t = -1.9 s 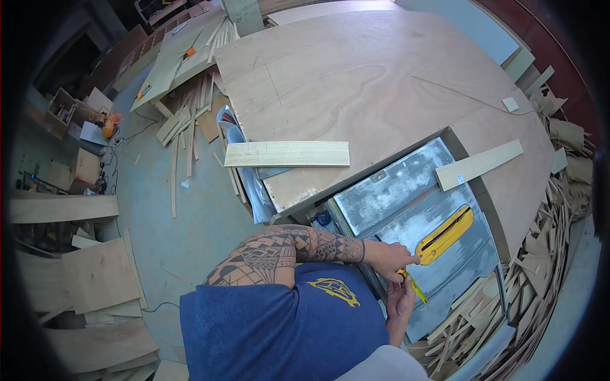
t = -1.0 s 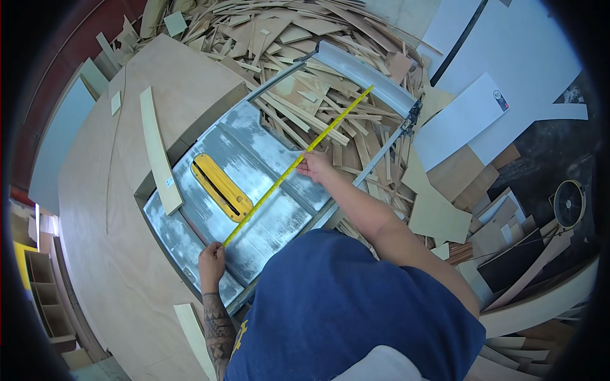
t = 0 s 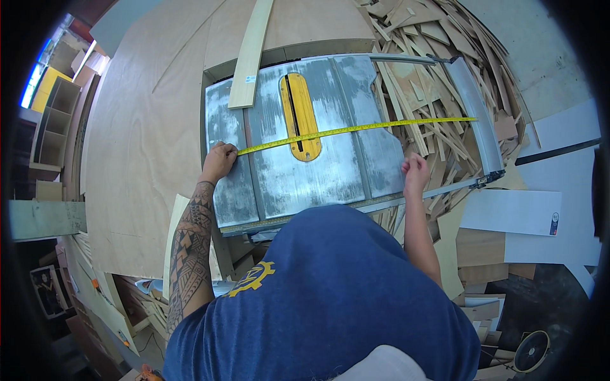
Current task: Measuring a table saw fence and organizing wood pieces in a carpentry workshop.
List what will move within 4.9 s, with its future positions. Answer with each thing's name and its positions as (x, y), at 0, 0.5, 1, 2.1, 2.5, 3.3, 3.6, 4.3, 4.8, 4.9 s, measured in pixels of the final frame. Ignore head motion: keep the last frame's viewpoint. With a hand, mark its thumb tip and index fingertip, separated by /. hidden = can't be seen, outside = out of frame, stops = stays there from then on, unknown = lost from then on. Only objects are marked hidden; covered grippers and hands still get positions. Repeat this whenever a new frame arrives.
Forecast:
yellow tape measure: (234, 153) (235, 153) (235, 153) (241, 151) (244, 150) (251, 148) stops
right hand: (413, 155)/(412, 152) (412, 200)/(398, 194) (400, 185)/(389, 176) (366, 209)/(357, 209) (358, 209)/(353, 213) (359, 209)/(354, 213) (359, 211)/(354, 215) (361, 209)/(354, 211) (347, 217)/(354, 215) (348, 217)/(354, 215)

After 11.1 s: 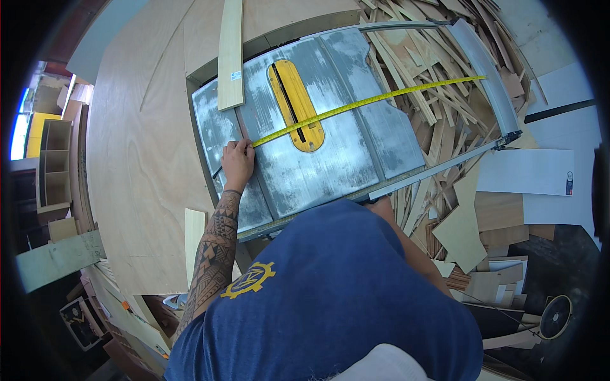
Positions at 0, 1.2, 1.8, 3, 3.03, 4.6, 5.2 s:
yellow tape measure: (252, 145) (252, 146) (251, 145) (246, 155) (245, 157) hidden hidden
long wood strip with sticker: (231, 48) (231, 48) (231, 48) (231, 48) (231, 48) (231, 48) (223, 65)
left hand: (251, 145)/(249, 141) (250, 144)/(249, 142) (251, 146)/(249, 143) (253, 161)/(251, 144) (253, 162)/(251, 145) (240, 113)/(217, 111) (248, 126)/(218, 127)

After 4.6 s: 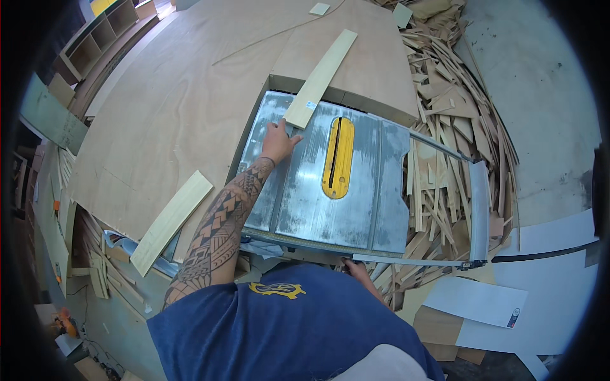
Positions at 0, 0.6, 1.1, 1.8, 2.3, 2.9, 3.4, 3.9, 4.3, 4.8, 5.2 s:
yellow tape measure: hidden hidden hidden (177, 297) (152, 275) (239, 310) (249, 318) (256, 330) hidden hidden hidden
long wood strip with sticker: (320, 77) (310, 92) (279, 197) (317, 193) (381, 242) (424, 339) (342, 364) (409, 346) (410, 318) stops
short wood plank with pencil marks: (171, 221) (171, 221) (171, 221) (171, 221) (172, 209) (301, 286) (298, 292) (301, 302) (217, 312) (193, 325) (168, 286)
left hand: (298, 135)/(281, 119) (292, 149)/(269, 131) (264, 294)/(237, 281) (166, 281)/(166, 282) (143, 258)/(150, 259) (246, 294)/(248, 297) (258, 303)/(260, 307) (262, 316)/(262, 317) (187, 336)/(183, 325) (166, 343)/(162, 331) (143, 306)/(143, 296)
right hand: (345, 257)/(345, 262) (353, 278)/(356, 277) (323, 260)/(319, 263) (322, 251)/(320, 257) (364, 320)/(358, 331) outside outside outside (368, 349)/(367, 347) (309, 348)/(308, 346) (333, 351)/(332, 350)

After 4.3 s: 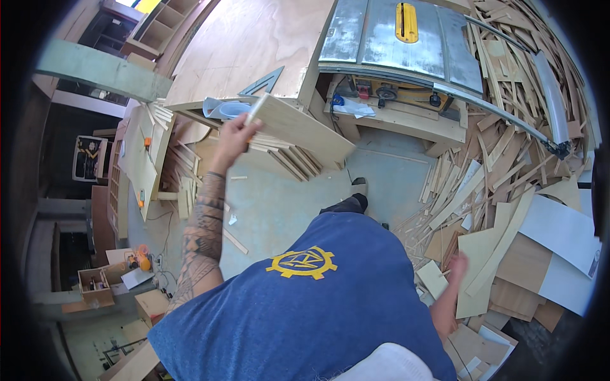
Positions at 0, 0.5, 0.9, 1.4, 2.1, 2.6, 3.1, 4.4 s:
yellow tape measure: hidden hidden hidden hidden hidden hidden (356, 119) (388, 141)
short wood plank with pencil marks: (303, 130) (273, 130) (249, 97) (286, 102) (294, 110) (260, 102) (412, 134) (431, 125)
left hand: (265, 120)/(265, 117) (240, 127)/(241, 114) (231, 99)/(234, 89) (269, 108)/(272, 99) (284, 111)/(287, 102) (244, 69)/(243, 61) (375, 108)/(376, 111) (396, 125)/(383, 123)
right hand: (460, 254)/(459, 252) (397, 234)/(397, 234) (423, 245)/(422, 247) (382, 211)/(382, 215) (362, 241)/(361, 242) (322, 285)/(320, 285) (340, 271)/(338, 273) (392, 262)/(388, 264)

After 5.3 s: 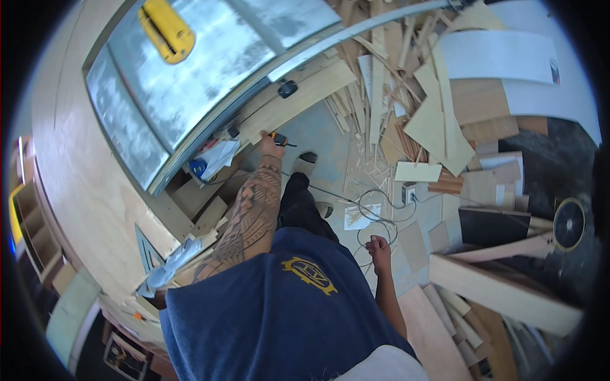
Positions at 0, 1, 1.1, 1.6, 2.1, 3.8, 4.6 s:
left hand: (259, 127)/(270, 129) (224, 148)/(225, 147) (225, 141)/(223, 141) (275, 157)/(264, 139) (372, 173)/(374, 165) (434, 257)/(432, 255) (472, 262)/(470, 260)
right hand: (373, 234)/(371, 235) (371, 221)/(370, 219) (365, 216)/(365, 215) (361, 240)/(360, 240) (326, 290)/(321, 286) (385, 294)/(381, 293) (442, 288)/(438, 287)

